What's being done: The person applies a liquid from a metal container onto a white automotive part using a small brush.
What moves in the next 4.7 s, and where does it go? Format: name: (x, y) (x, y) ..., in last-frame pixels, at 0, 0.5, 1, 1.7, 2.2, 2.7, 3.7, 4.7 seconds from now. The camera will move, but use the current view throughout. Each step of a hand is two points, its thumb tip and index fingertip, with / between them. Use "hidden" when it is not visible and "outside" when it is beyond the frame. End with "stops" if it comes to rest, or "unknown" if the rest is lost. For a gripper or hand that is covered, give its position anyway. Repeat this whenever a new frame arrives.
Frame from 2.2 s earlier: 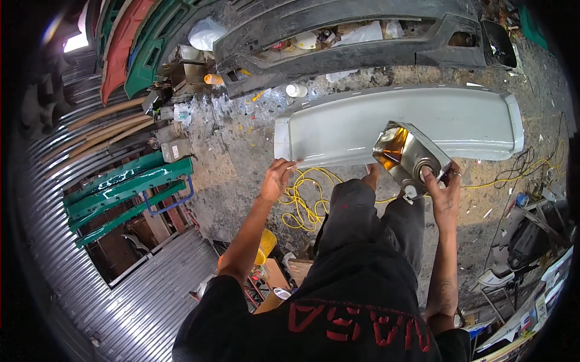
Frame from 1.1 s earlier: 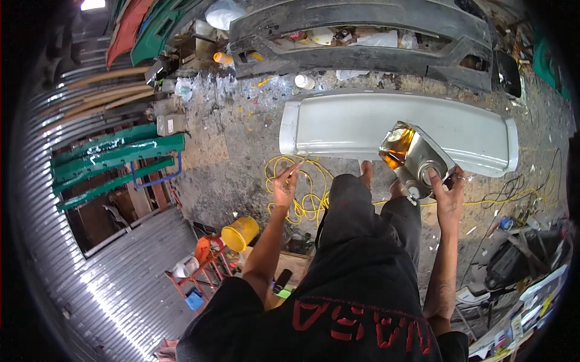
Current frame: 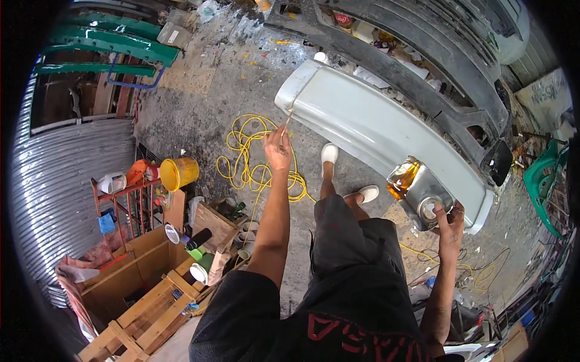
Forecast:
cut-open metal can: (420, 192) (416, 192) (417, 195) (440, 211) (429, 197) (387, 156) (430, 178) (479, 213)
small wooden-handled brush: (287, 121) (293, 106) (298, 104) (306, 110) (333, 123) (363, 147) (334, 126) (318, 113)
left hand: (283, 131)/(282, 125) (292, 118)/(292, 111) (295, 106)/(297, 103) (309, 116)/(309, 111) (329, 126)/(330, 123) (361, 146)/(366, 142) (330, 132)/(331, 126) (317, 113)/(316, 110)
right hand: (439, 205)/(452, 196) (435, 208)/(449, 196) (435, 209)/(445, 202) (453, 227)/(457, 227) (442, 209)/(446, 208) (392, 161)/(408, 160) (446, 192)/(450, 191) (492, 228)/(490, 225)

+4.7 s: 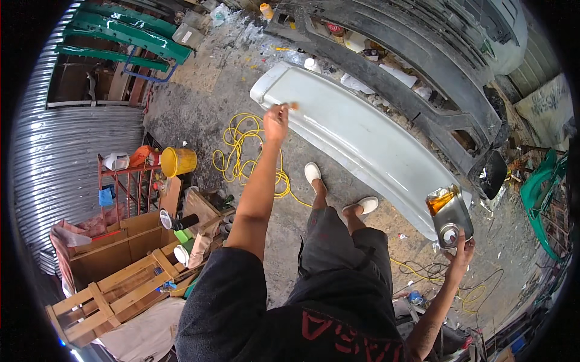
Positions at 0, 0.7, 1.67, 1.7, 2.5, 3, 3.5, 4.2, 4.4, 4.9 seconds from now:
cut-open metal can: (449, 215) (443, 201) (382, 138) (381, 138) (344, 118) (363, 160) (376, 186) (368, 180) stops
small wooden-handled brush: (288, 107) (281, 102) (363, 132) (358, 129) (272, 85) (271, 92) (298, 66) (301, 64) (336, 75) (314, 70)
left hand: (286, 107)/(287, 105) (277, 100)/(278, 100) (355, 130)/(362, 126) (353, 129)/(359, 126) (273, 79)/(273, 79) (266, 96)/(270, 98) (300, 61)/(300, 62) (305, 59)/(301, 59) (340, 78)/(335, 77) (316, 67)/(314, 65)
right hand: (464, 232)/(464, 231) (458, 216)/(459, 216) (383, 140)/(406, 145) (383, 138)/(405, 143) (350, 126)/(370, 137) (370, 175)/(387, 180) (382, 204)/(393, 214) (378, 199)/(392, 210) stops

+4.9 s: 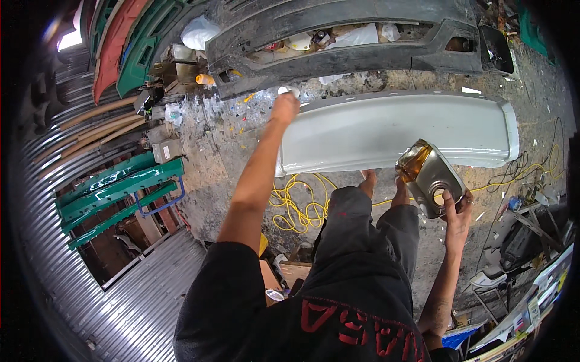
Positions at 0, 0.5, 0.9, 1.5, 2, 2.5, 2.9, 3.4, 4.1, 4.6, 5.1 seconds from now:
cut-open metal can: (430, 177) (433, 175) (432, 172) (423, 164) (390, 124) (399, 139) (414, 159) (417, 161) stops
small wooden-handled brush: (298, 106) (311, 108) (333, 96) (307, 103) (366, 119) (298, 113) (344, 95) (298, 113) (290, 112) (283, 122) (285, 122)
left hand: (297, 101)/(294, 101) (305, 98)/(303, 101) (332, 96)/(328, 96) (303, 96)/(304, 97) (364, 122)/(367, 117) (292, 105)/(294, 107) (344, 94)/(341, 96) (293, 102)/(290, 105) (289, 116)/(290, 117) (283, 129)/(287, 123) (285, 129)/(287, 121)
right hand: (447, 195)/(461, 187) (450, 192)/(463, 187) (450, 188)/(461, 181) (440, 178)/(454, 170) (396, 129)/(419, 124) (410, 148)/(426, 146) (427, 170)/(439, 166) (433, 175)/(443, 172) (434, 178)/(448, 172) stops

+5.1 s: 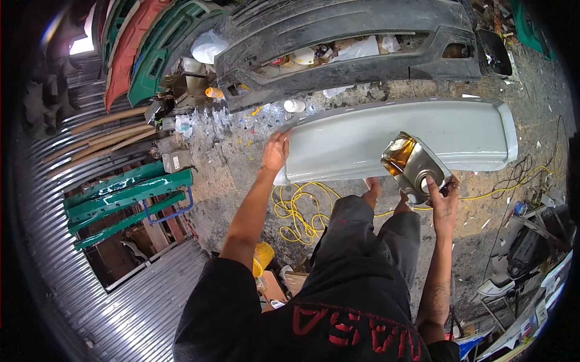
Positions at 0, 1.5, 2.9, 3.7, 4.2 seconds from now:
cut-open metal can: (416, 167) (400, 164) (436, 146) (437, 152) (444, 161)
small wooden-handled brush: (287, 133) (310, 160) (335, 129) (300, 134) (364, 118)
left hand: (287, 139)/(289, 132) (303, 166)/(307, 159) (331, 126)/(332, 127) (298, 131)/(298, 131) (365, 121)/(366, 120)
right hand: (429, 181)/(444, 174) (414, 171)/(427, 161) (456, 151)/(465, 142) (455, 161)/(467, 151) (466, 173)/(474, 161)

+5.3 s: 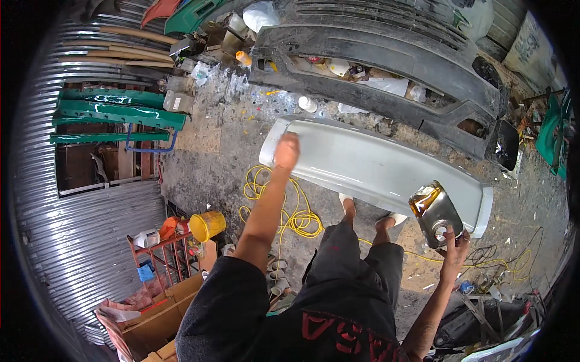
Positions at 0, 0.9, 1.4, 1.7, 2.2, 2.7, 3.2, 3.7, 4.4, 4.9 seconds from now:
cut-open metal can: (436, 214) (425, 208) (431, 209) (431, 206) (432, 199) (433, 191) (457, 199) (466, 214) (471, 211) (470, 206)
small wooden-handled brush: (295, 138) (304, 150) (294, 145) (352, 170) (364, 164) (391, 174) (353, 163) (318, 152) (325, 160) (398, 185)
left hand: (295, 141)/(297, 138) (304, 154)/(305, 154) (293, 145)/(292, 144) (352, 171)/(352, 170) (349, 164)/(354, 165) (383, 170)/(386, 169) (356, 164)/(356, 163) (316, 148)/(318, 148) (321, 155)/(322, 156) (397, 185)/(397, 183)
right hand: (449, 229)/(456, 227) (443, 222)/(451, 217) (446, 224)/(453, 220) (447, 219)/(454, 216) (438, 203)/(450, 201) (438, 194)/(450, 192) (471, 211)/(474, 205) (480, 227)/(482, 225) (486, 224)/(487, 220) (487, 219)/(488, 215)

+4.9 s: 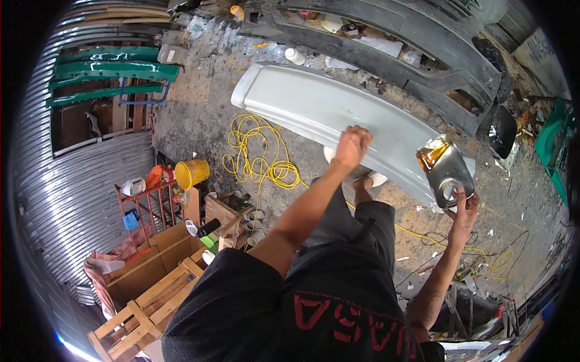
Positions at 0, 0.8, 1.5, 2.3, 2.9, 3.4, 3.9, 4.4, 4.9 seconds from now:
cut-open metal can: (445, 171) (426, 159) (428, 150) (432, 142) (427, 134) (455, 153) (462, 187) stops
small wooden-handled brush: (367, 137) (337, 122) (332, 108) (407, 124) (299, 94) (331, 102) (370, 115) (279, 91) (285, 83)
left hand: (366, 137)/(367, 135) (337, 124)/(341, 122) (332, 108)/(337, 111) (399, 123)/(403, 120) (299, 95)/(303, 90) (323, 101)/(329, 102) (365, 120)/(368, 119) (279, 92)/(280, 88) (280, 82)/(282, 80)
right hand: (462, 189)/(466, 187) (442, 175)/(448, 177) (445, 161)/(451, 164) (438, 148)/(451, 148) (438, 138)/(448, 143) (471, 169)/(470, 172) (476, 208)/(473, 207) (477, 203)/(473, 201) (474, 205)/(469, 204)

